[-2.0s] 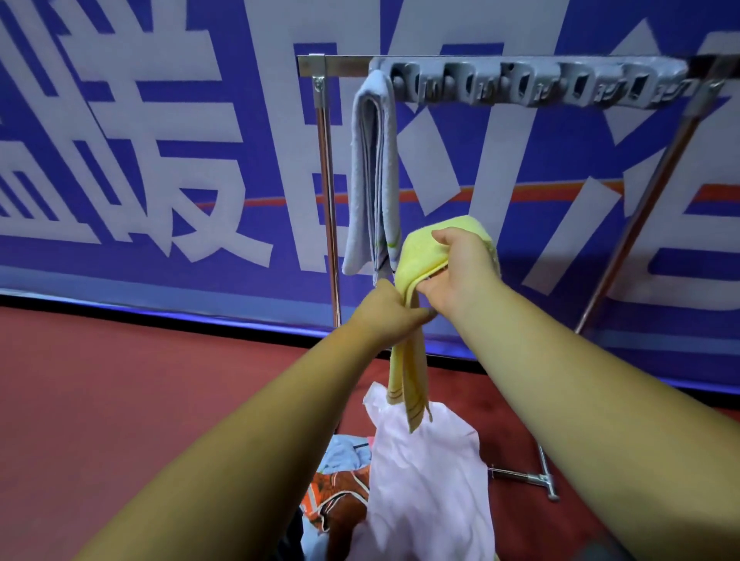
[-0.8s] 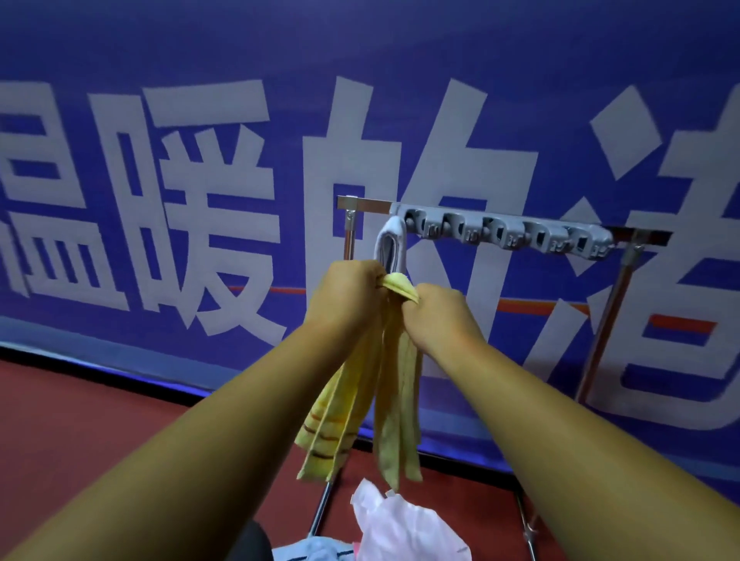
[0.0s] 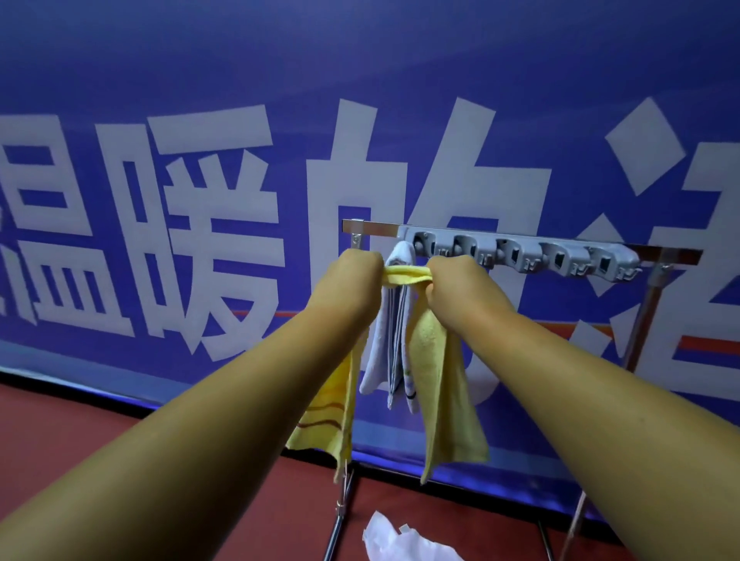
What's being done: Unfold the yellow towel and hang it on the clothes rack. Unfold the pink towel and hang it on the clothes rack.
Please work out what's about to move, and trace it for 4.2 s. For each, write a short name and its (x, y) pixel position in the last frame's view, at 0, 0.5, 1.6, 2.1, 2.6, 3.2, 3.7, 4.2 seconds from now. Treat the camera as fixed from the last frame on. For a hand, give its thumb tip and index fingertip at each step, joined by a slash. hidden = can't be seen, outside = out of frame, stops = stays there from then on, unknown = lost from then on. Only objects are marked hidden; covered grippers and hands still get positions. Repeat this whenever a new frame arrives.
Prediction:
yellow striped towel: (430, 335) (435, 283) (420, 294) (362, 370) stops
light pink towel: (419, 549) (419, 549) (419, 549) (419, 549) (419, 549) (428, 553) (426, 541) outside
left hand: (367, 285)/(370, 272) (364, 233)/(361, 208) (375, 373)/(373, 378) (382, 519)/(378, 532) outside outside outside (414, 540)/(411, 536)
right hand: (441, 280)/(435, 281) (445, 229)/(445, 234) (410, 378)/(419, 391) (421, 539)/(424, 551) outside outside outside outside

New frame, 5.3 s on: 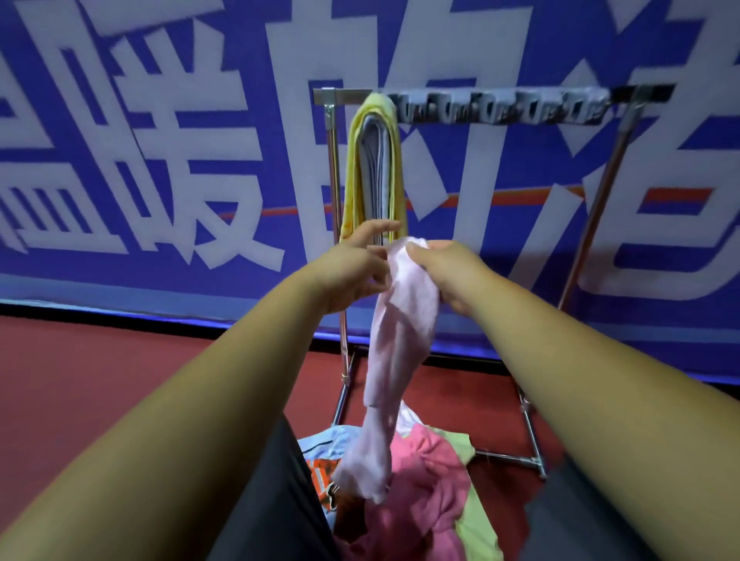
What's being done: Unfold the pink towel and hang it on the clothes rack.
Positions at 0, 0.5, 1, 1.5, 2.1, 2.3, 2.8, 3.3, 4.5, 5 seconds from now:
light pink towel: (395, 353) (410, 342) (390, 300) (373, 268) (389, 259) (392, 265) (413, 273) (398, 274) (418, 276) (419, 283)
left hand: (381, 280)/(402, 235) (403, 195)/(408, 191) (396, 106)/(384, 120) (375, 30)/(349, 51) (247, 32)/(260, 43) (238, 71)/(258, 71) (355, 91)/(367, 88) (388, 92)/(408, 82) (357, 115)/(378, 87) (387, 103)/(393, 129)
right hand: (404, 240)/(404, 253) (417, 216)/(414, 226) (400, 142)/(396, 165) (453, 155)/(456, 169) (535, 22)/(525, 52) (529, 5)/(507, 24) (439, 34)/(410, 54) (419, 60)/(392, 55) (427, 85)/(447, 102) (439, 65)/(453, 93)

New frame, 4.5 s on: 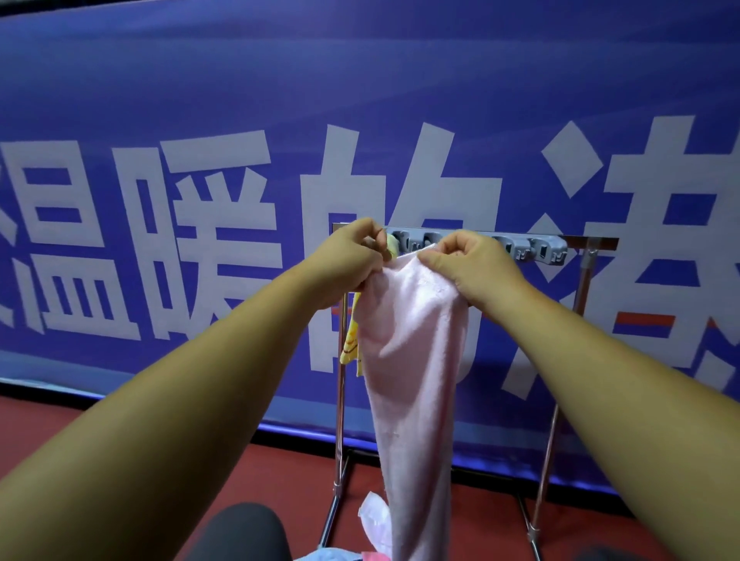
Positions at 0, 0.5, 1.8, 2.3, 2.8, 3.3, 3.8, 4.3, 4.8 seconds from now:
light pink towel: (414, 393) (414, 399) (404, 382) (415, 400) (412, 399) (408, 393) (402, 389) (410, 402) (415, 410)
left hand: (369, 267)/(386, 251) (392, 263)/(396, 279) (368, 232)/(362, 233) (396, 257)/(391, 262) (414, 254)/(418, 255) (420, 247)/(404, 256) (432, 246)/(378, 259) (419, 262)/(407, 269) (413, 270)/(416, 268)
right hand: (421, 252)/(436, 261) (430, 239)/(440, 255) (444, 222)/(449, 233) (429, 247)/(439, 257) (430, 242)/(430, 261) (426, 230)/(414, 250) (433, 241)/(424, 259) (423, 260)/(411, 265) (425, 260)/(428, 263)

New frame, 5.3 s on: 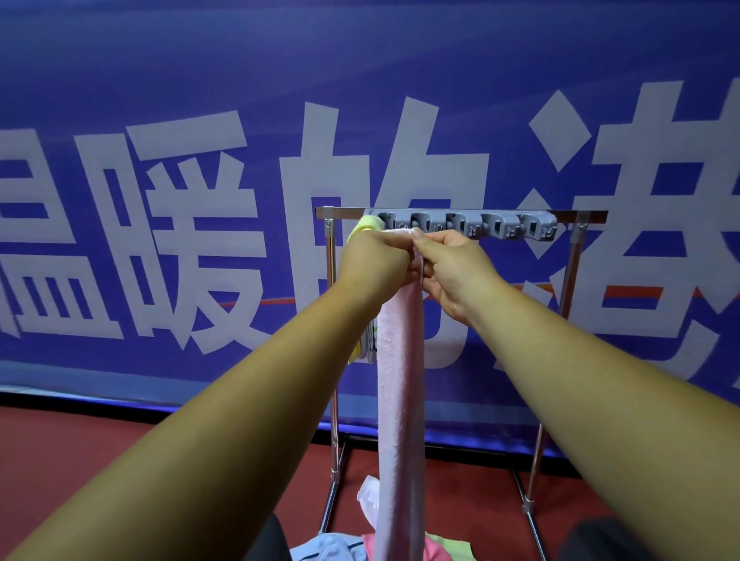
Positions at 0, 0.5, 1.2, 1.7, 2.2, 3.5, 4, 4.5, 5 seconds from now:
light pink towel: (401, 393) (406, 382) (408, 382) (418, 353) (421, 380) (426, 427) (430, 412) (433, 410) (423, 413)
left hand: (403, 260)/(409, 247) (415, 267)/(372, 249) (409, 243)/(409, 242) (407, 246)/(389, 244) (424, 262)/(409, 282) (409, 430)/(408, 438) (439, 444)/(420, 433) (419, 438)/(415, 419) (407, 421)/(408, 413)
right hand: (413, 235)/(409, 240) (426, 223)/(420, 229) (438, 242)/(397, 286) (418, 302)/(416, 300) (428, 318)/(424, 314) (439, 392)/(435, 398) (434, 406)/(437, 406) (436, 406)/(439, 409) (445, 428)/(436, 410)

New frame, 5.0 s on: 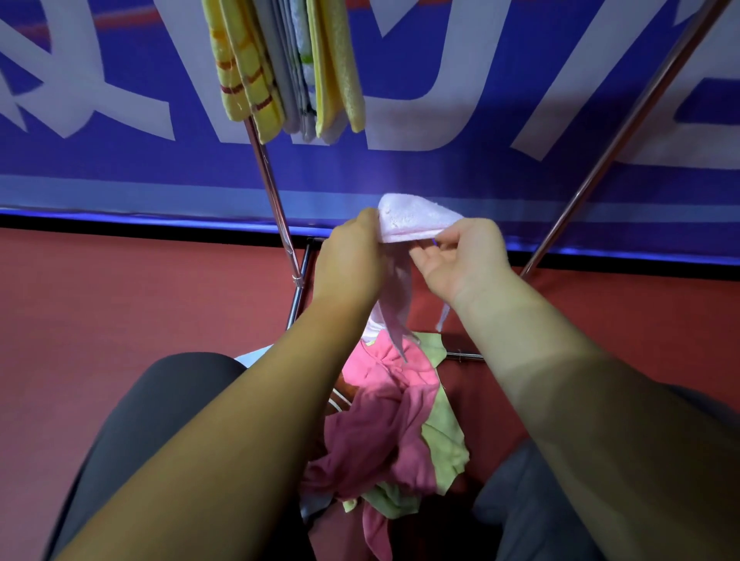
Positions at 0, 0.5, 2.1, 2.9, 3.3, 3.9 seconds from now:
light pink towel: (401, 229) (397, 240) outside outside outside outside
left hand: (374, 243)/(377, 229) (392, 227)/(395, 223) outside unknown
right hand: (436, 249)/(423, 223) (399, 266)/(420, 254) outside outside outside (399, 114)/(390, 97)

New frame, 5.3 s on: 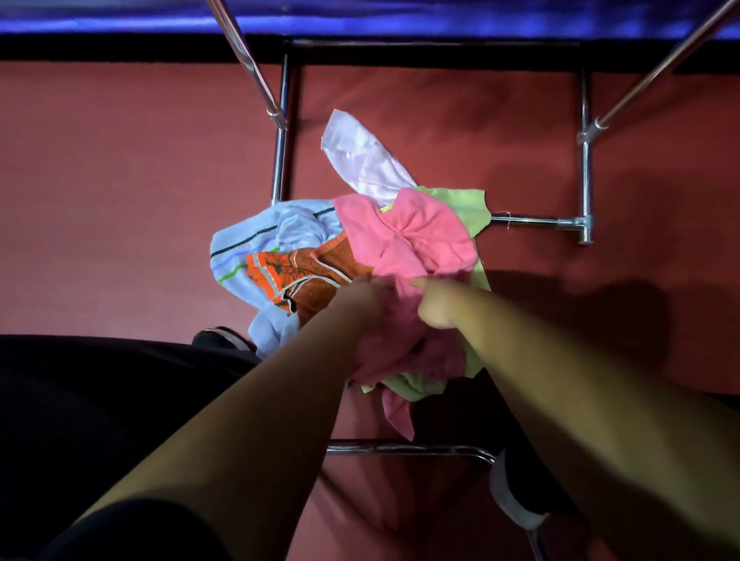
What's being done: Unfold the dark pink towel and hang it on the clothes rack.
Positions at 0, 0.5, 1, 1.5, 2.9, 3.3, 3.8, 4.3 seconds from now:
dark pink towel: (405, 278) (407, 282) (423, 289) (535, 242) hidden hidden hidden hidden
left hand: (394, 315)/(388, 285) (422, 296)/(418, 287) (411, 270)/(433, 264) (404, 178)/(395, 147) unknown
right hand: (429, 305)/(412, 274) (423, 253)/(419, 283) (431, 216)/(431, 226) (437, 55)/(413, 140) unknown

